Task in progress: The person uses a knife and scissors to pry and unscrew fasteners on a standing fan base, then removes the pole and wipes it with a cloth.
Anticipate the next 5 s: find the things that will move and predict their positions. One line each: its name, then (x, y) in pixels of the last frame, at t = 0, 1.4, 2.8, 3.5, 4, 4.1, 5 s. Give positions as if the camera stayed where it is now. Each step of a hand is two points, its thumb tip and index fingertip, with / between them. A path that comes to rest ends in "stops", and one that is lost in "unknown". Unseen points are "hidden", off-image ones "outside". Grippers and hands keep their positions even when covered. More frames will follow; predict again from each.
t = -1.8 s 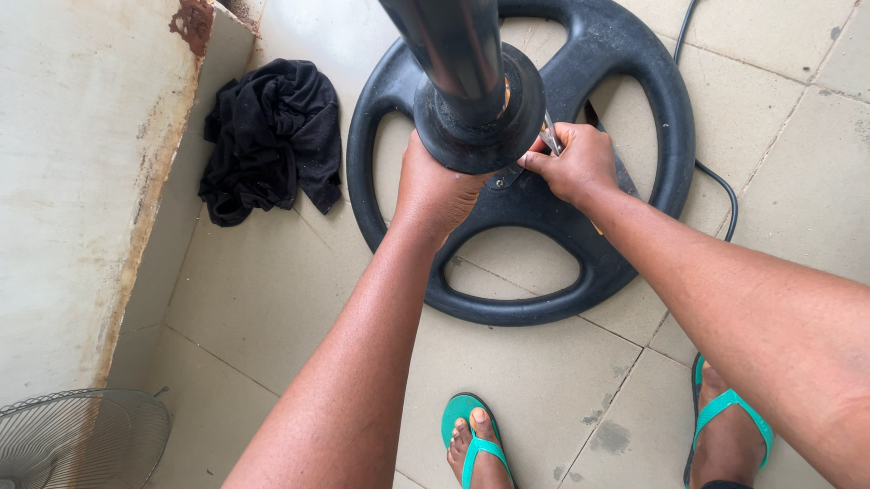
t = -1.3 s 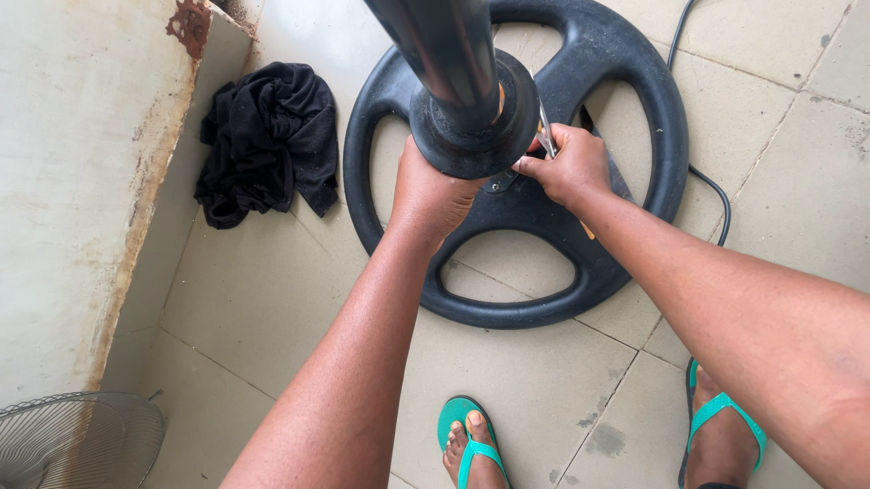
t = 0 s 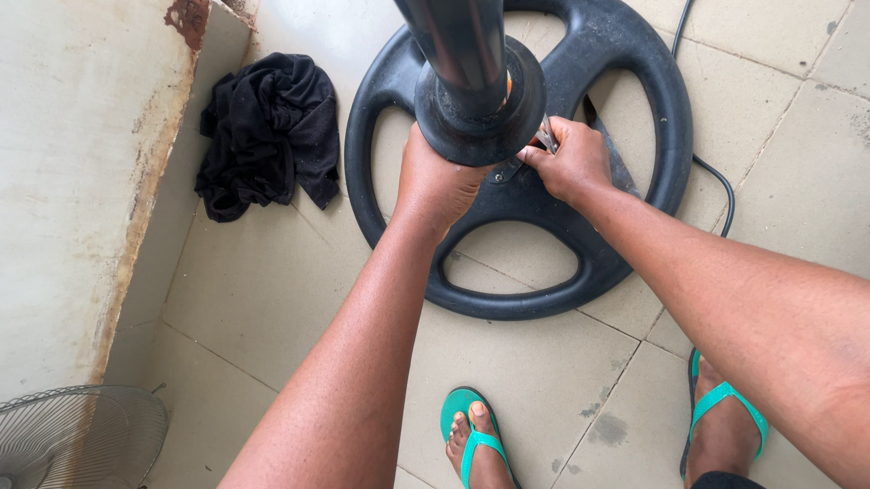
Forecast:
black fan stand (pole with round base): (498, 130) (496, 131) (506, 146) (519, 165) (516, 157) (528, 162) (507, 174)
orange-handled scissors: (546, 136) (545, 141) (786, 195) (738, 212) (665, 238) (651, 239) (563, 209)
left hand: (517, 149)/(496, 127) (514, 150)/(497, 132) (491, 126)/(466, 108) (510, 119)/(489, 102) (529, 64)/(475, 50) (537, 67)/(480, 60) (524, 115)/(487, 99)
right hand: (521, 153)/(531, 152) (531, 155)/(533, 158) (746, 196)/(756, 197) (708, 214)/(694, 203) (634, 251)/(622, 229) (625, 252)/(617, 226) (558, 227)/(548, 226)

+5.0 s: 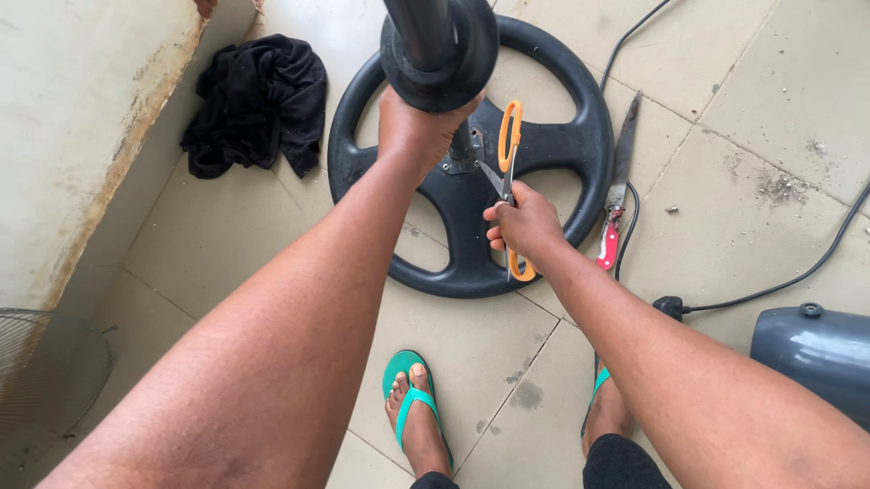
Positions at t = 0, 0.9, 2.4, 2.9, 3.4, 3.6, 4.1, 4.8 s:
black fan stand (pole with round base): (462, 144) (465, 109) (466, 111) stops
orange-handled scissors: (506, 190) (499, 192) (501, 188) (502, 175) (538, 137) (528, 161) (496, 198) (516, 178)
left hand: (479, 95)/(453, 81) (480, 105)/(453, 96) (479, 107)/(457, 98) (481, 111)/(461, 103) (483, 113)/(461, 102) (483, 113)/(461, 101) (481, 111)/(456, 103) (477, 116)/(455, 107)
right hand: (500, 204)/(492, 204) (492, 208)/(486, 207) (497, 208)/(487, 201) (506, 199)/(499, 179) (542, 152)/(527, 148) (520, 177)/(514, 174) (486, 216)/(483, 203) (525, 201)/(501, 187)

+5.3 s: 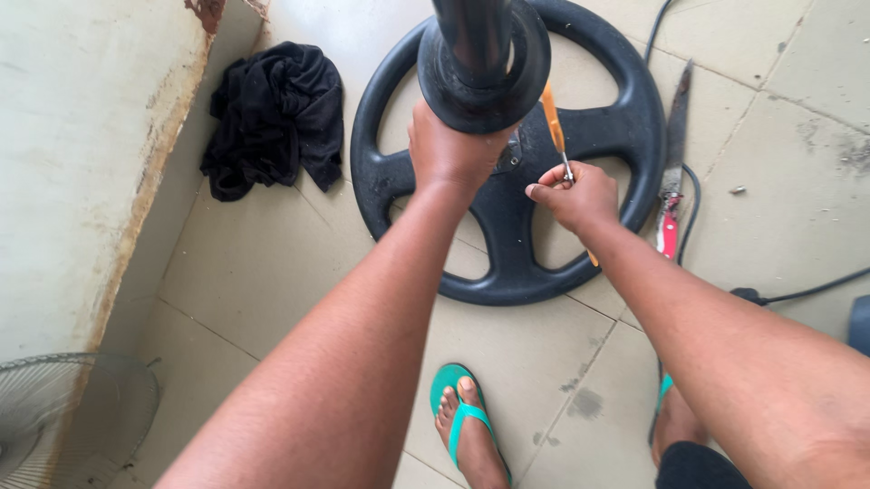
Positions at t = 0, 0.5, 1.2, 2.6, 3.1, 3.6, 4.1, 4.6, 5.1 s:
orange-handled scissors: (565, 168) (525, 157) (524, 162) (530, 160) (530, 162) (527, 163) (531, 161) stops
left hand: (521, 114)/(485, 113) (512, 109)/(479, 97) (512, 113)/(476, 93) (517, 119)/(477, 85) (516, 123)/(470, 82) (514, 120)/(484, 88) (516, 121)/(477, 86) (516, 124)/(481, 92) (517, 123)/(483, 91)
right hand: (529, 191)/(545, 189) (506, 163)/(510, 158) (504, 170)/(512, 158) (516, 173)/(513, 151) (508, 174)/(513, 160) (500, 176)/(514, 175) (501, 175)/(515, 174) (501, 171)/(517, 171) (502, 171)/(517, 167)

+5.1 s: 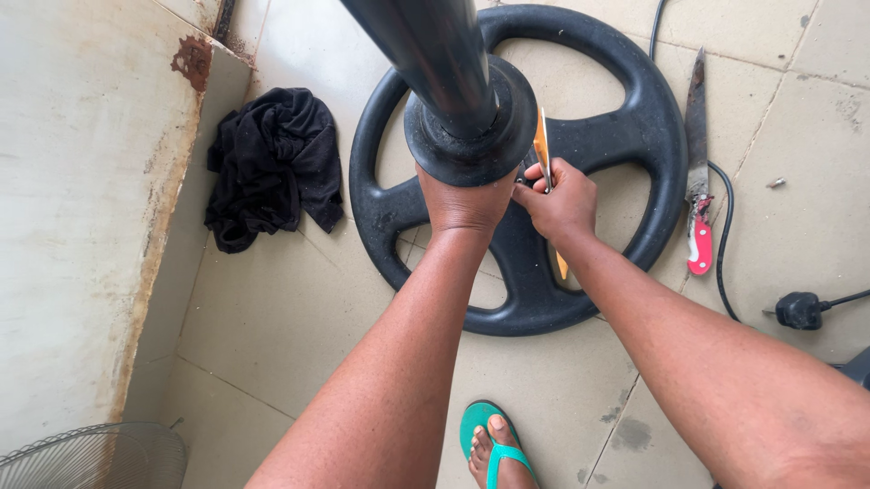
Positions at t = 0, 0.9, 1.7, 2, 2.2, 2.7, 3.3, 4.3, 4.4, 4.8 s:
black fan stand (pole with round base): (496, 151) (495, 152) (497, 152) (495, 153) (495, 151) (494, 152) (495, 152) (506, 171) (506, 170) (507, 161)
orange-handled scissors: (546, 171) (535, 172) (539, 176) (533, 175) (533, 174) (532, 173) (556, 144) (794, 243) (791, 245) (777, 210)
left hand: (521, 148)/(480, 118) (522, 153)/(489, 123) (526, 148)/(479, 110) (521, 158)/(485, 119) (521, 156)/(487, 119) (523, 154)/(482, 119) (520, 148)/(476, 113) (489, 138)/(463, 112) (489, 141)/(461, 116) (493, 138)/(454, 115)
right hand: (514, 192)/(529, 186) (520, 175)/(522, 175) (518, 196)/(526, 180) (514, 187)/(522, 188) (521, 187)/(523, 183) (507, 191)/(520, 191) (529, 163)/(539, 156) (774, 216)/(780, 220) (775, 217)/(783, 226) (762, 203)/(755, 196)

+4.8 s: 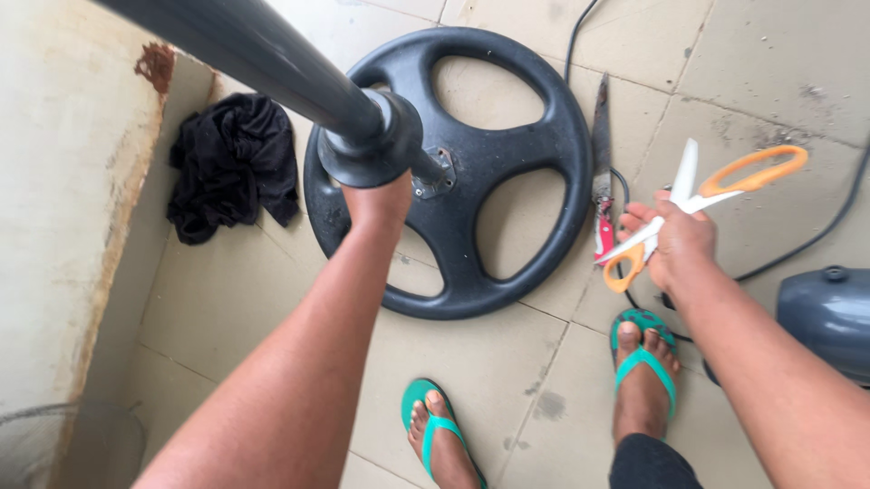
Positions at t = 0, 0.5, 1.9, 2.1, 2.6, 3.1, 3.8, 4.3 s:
black fan stand (pole with round base): (430, 168) (439, 186) (425, 191) stops
orange-handled scissors: (676, 212) (569, 203) (480, 214) (480, 216) (468, 213) (468, 215) (497, 200) (510, 201)
left hand: (415, 149)/(384, 129) (424, 113)/(374, 118) (415, 94)/(404, 109) (428, 99)/(412, 101) (439, 98)/(422, 84) (437, 95)/(415, 78) (430, 103)/(417, 96) (430, 106)/(410, 92)
right hand: (662, 205)/(660, 199) (557, 221)/(554, 201) (474, 240)/(487, 203) (474, 241)/(483, 205) (459, 242)/(468, 206) (459, 243)/(469, 207) (516, 226)/(496, 188) (514, 227)/(502, 198)

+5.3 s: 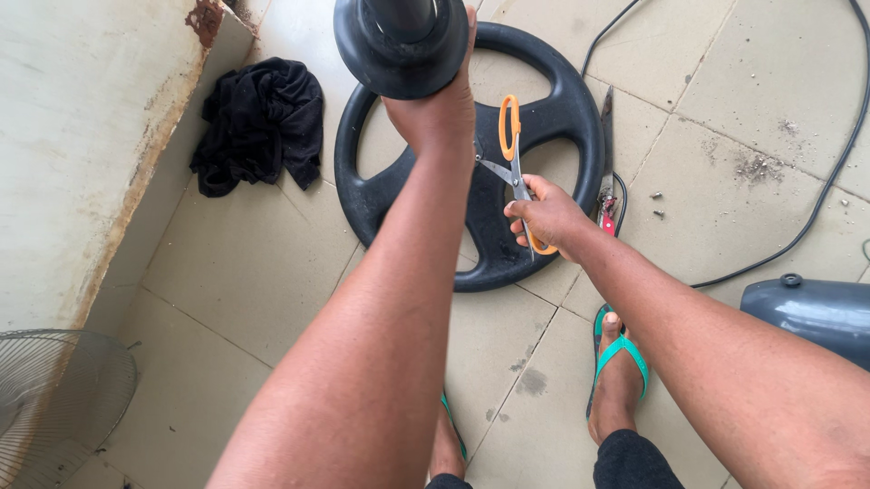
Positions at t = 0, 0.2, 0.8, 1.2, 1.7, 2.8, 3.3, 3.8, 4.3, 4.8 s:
black fan stand (pole with round base): (483, 141) (462, 151) (469, 154) (472, 152) (463, 127) (473, 135) (467, 141) (475, 148) (476, 154) (479, 154)
orange-handled scissors: (518, 182) (518, 183) (510, 188) (511, 186) (497, 179) (532, 157) (517, 197) (508, 206) (509, 208) (501, 207)
left hand: (474, 29)/(428, 23) (481, 58)/(449, 51) (472, 97)/(437, 61) (472, 98)/(439, 64) (478, 108)/(453, 86) (474, 96)/(451, 66) (474, 97)/(452, 73) (475, 104)/(454, 73) (476, 104)/(455, 71) (478, 110)/(459, 81)
right hand: (512, 207)/(511, 188) (517, 201)/(512, 185) (511, 210)/(510, 187) (508, 210)/(508, 186) (495, 199)/(495, 169) (538, 179)/(527, 171) (502, 205)/(510, 186) (496, 211)/(501, 190) (492, 210)/(499, 188) (488, 209)/(499, 186)

